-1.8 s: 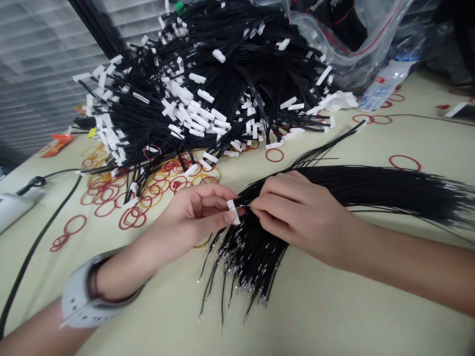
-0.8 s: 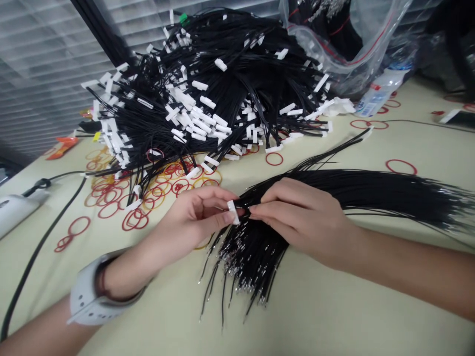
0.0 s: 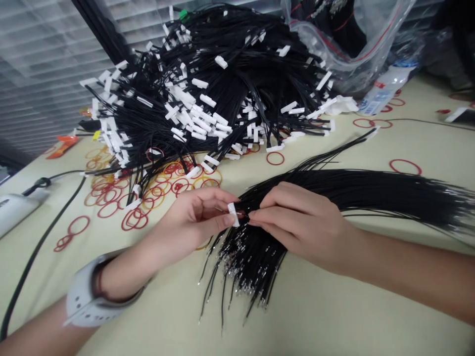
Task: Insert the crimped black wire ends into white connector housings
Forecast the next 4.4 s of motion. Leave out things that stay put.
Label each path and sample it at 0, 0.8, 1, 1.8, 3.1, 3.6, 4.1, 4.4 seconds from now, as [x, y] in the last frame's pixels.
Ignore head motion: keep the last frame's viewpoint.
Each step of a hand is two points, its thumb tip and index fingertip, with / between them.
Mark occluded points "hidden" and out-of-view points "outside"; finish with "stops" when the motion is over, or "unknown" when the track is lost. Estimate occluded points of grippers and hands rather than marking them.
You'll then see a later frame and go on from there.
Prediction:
white connector housing with black wires: [233, 214] [225, 205] [225, 208] [228, 208] [232, 213] stops
few crimped black wires: [249, 217] hidden hidden [257, 202] [255, 211] stops
left hand: [241, 217]/[239, 208] [233, 207]/[230, 195] [235, 209]/[231, 200] [237, 211]/[232, 201] [237, 217]/[237, 206] stops
right hand: [259, 217]/[254, 222] [273, 227]/[277, 236] [277, 218]/[279, 230] [269, 202]/[274, 213] [270, 210]/[272, 221] [270, 211]/[271, 222] stops

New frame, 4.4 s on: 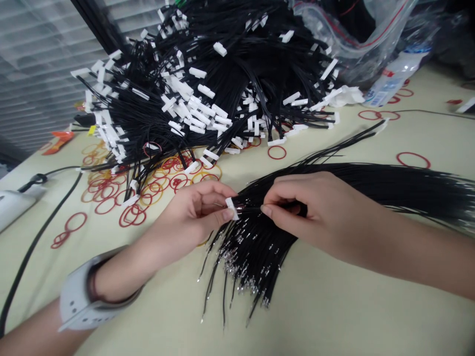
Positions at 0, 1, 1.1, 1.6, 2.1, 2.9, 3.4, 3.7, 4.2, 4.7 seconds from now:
few crimped black wires: [255, 209] [254, 210] [254, 209] [249, 209] [250, 211] [250, 210] [251, 211] [251, 210] [246, 209] [244, 211]
left hand: [240, 212]/[237, 200] [240, 213]/[238, 201] [241, 213]/[238, 201] [242, 214]/[240, 202] [241, 215]/[242, 204] [242, 215]/[243, 204] stops
right hand: [270, 209]/[274, 221] [268, 212]/[271, 224] [266, 210]/[272, 224] [257, 213]/[259, 224] [256, 214]/[264, 226] [256, 214]/[260, 223] [257, 216]/[263, 225] [258, 213]/[263, 223] [253, 209]/[254, 218] [250, 212]/[251, 220]

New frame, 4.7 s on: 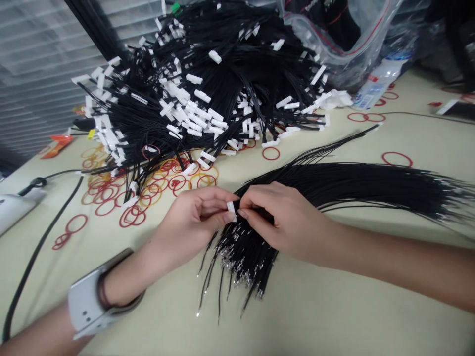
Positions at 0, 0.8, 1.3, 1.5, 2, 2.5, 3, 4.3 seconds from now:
white connector housing with black wires: [232, 211] [232, 208] [229, 202] [222, 198] [222, 200] [225, 203] [230, 210] [231, 213]
left hand: [237, 213]/[240, 205] [238, 210]/[239, 200] [234, 205]/[235, 196] [227, 201]/[227, 189] [228, 202]/[228, 191] [230, 206]/[232, 197] [236, 212]/[237, 203] [235, 213]/[238, 207]
right hand: [245, 210]/[246, 218] [246, 208]/[236, 195] [254, 198]/[254, 202] [260, 224]/[265, 231] [258, 202]/[261, 208] [253, 204]/[259, 212] [250, 207]/[257, 217] [249, 212]/[256, 221]

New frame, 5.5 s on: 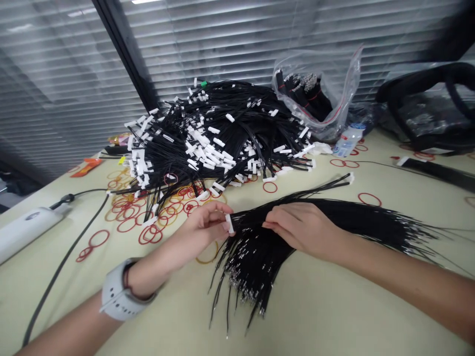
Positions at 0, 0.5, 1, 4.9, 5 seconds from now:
white connector housing with black wires: [229, 224] [224, 217] [221, 215] hidden hidden
left hand: [237, 224]/[233, 214] [230, 218]/[231, 208] [227, 213]/[228, 205] unknown
right hand: [267, 223]/[270, 228] [265, 224]/[265, 220] [267, 222]/[262, 215] unknown

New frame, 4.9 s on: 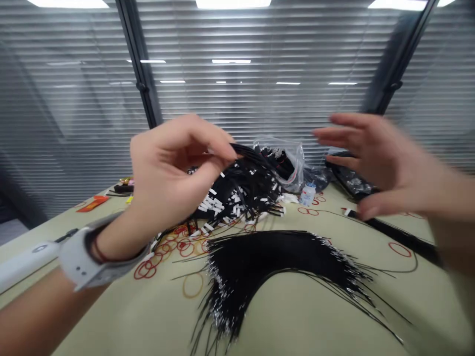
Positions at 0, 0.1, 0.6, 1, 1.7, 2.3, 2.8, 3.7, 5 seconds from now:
white connector housing with black wires: [227, 153] [247, 165] [218, 204] [215, 234] [215, 244] [219, 248] [220, 249] [221, 249] [223, 255]
left hand: [234, 152]/[235, 157] [294, 145]/[280, 179] [222, 209]/[232, 208] [221, 236]/[225, 239] [220, 247]/[221, 246] [224, 255]/[226, 248] [225, 254]/[229, 248] [231, 248]/[227, 251] [229, 248]/[228, 251]

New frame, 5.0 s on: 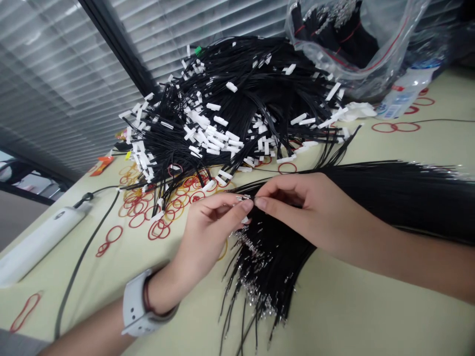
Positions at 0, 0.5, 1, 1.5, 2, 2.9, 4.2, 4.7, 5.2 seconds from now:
right hand: [257, 200]/[258, 211] [259, 203]/[256, 213] [256, 199]/[256, 210] [257, 204]/[253, 205] [257, 208]/[255, 211] [257, 210]/[259, 207] [257, 213]/[263, 214] [253, 213]/[260, 217] [263, 209]/[262, 221]

